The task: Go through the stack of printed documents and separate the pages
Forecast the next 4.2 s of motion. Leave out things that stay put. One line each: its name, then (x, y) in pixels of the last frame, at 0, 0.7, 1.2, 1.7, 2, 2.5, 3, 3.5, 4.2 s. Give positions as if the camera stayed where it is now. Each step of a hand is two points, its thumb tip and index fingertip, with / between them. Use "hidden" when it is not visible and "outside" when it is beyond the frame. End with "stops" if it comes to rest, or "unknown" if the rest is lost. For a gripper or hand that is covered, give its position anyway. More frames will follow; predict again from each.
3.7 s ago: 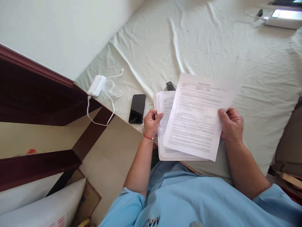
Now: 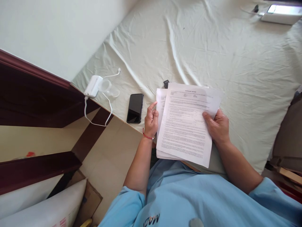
stack of printed documents: (163, 124) (161, 124) (178, 124) (180, 125) (182, 126) (184, 127) (183, 128) (182, 128) (187, 136)
bunch of loose printed sheets: (190, 124) (189, 123) (221, 127) (200, 127) (189, 127) hidden hidden hidden hidden
left hand: (158, 112)/(157, 103) (158, 111)/(157, 103) (156, 111)/(155, 105) (157, 111)/(153, 102) (159, 111)/(160, 107) (160, 111)/(161, 108) (160, 111)/(161, 110) (160, 111)/(161, 112) (167, 115)/(168, 118)
right hand: (204, 113)/(204, 110) (207, 111)/(206, 112) (225, 103)/(221, 104) unknown

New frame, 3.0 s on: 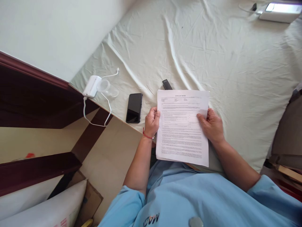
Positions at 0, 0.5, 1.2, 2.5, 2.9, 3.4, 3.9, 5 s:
stack of printed documents: (183, 127) (181, 127) (187, 134) (187, 136) stops
left hand: (160, 111)/(160, 110) (159, 110)/(160, 112) (166, 114)/(167, 117) (173, 109)/(172, 118) (175, 112)/(172, 119) (175, 113)/(175, 121) (176, 114)/(176, 121) (170, 110)/(169, 121)
right hand: (198, 114)/(199, 114) (197, 115)/(198, 112) (196, 101)/(186, 88) (181, 95)/(174, 93) (179, 97)/(172, 97) (178, 100)/(171, 98) (178, 100)/(173, 102) (179, 100)/(175, 105)

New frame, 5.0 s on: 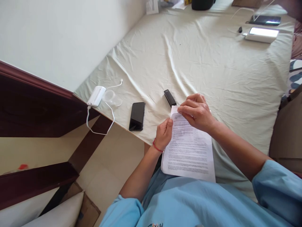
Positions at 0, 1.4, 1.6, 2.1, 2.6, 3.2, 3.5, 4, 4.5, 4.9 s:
left hand: (173, 119)/(172, 129) (174, 119)/(178, 121) (174, 119)/(178, 121) (175, 119)/(179, 121) (175, 119)/(178, 122) (176, 120)/(178, 124) (175, 120)/(178, 123) (176, 121)/(178, 125) stops
right hand: (180, 110)/(177, 114) (181, 108)/(181, 111) stops

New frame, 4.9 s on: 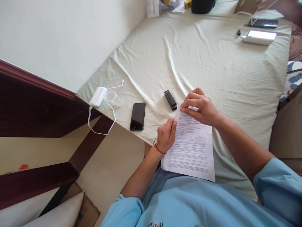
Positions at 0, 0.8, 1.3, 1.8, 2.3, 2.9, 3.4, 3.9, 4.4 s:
stack of printed documents: (190, 144) (191, 144) (192, 144) (192, 144) (192, 142) (193, 145) (199, 137) (199, 134) (199, 132)
left hand: (175, 122)/(178, 124) (175, 122)/(175, 127) (174, 121)/(173, 127) (173, 121)/(172, 128) (173, 120)/(172, 127) (175, 126)/(175, 132) (182, 131)/(182, 136) (181, 129)/(183, 134) (182, 128)/(184, 133)
right hand: (182, 108)/(180, 111) (179, 112)/(169, 107) (179, 109)/(172, 104) (176, 110)/(172, 110) (177, 106)/(179, 113) (179, 110)/(178, 115) (178, 107)/(177, 110) (177, 106)/(179, 109) (177, 104)/(174, 102)

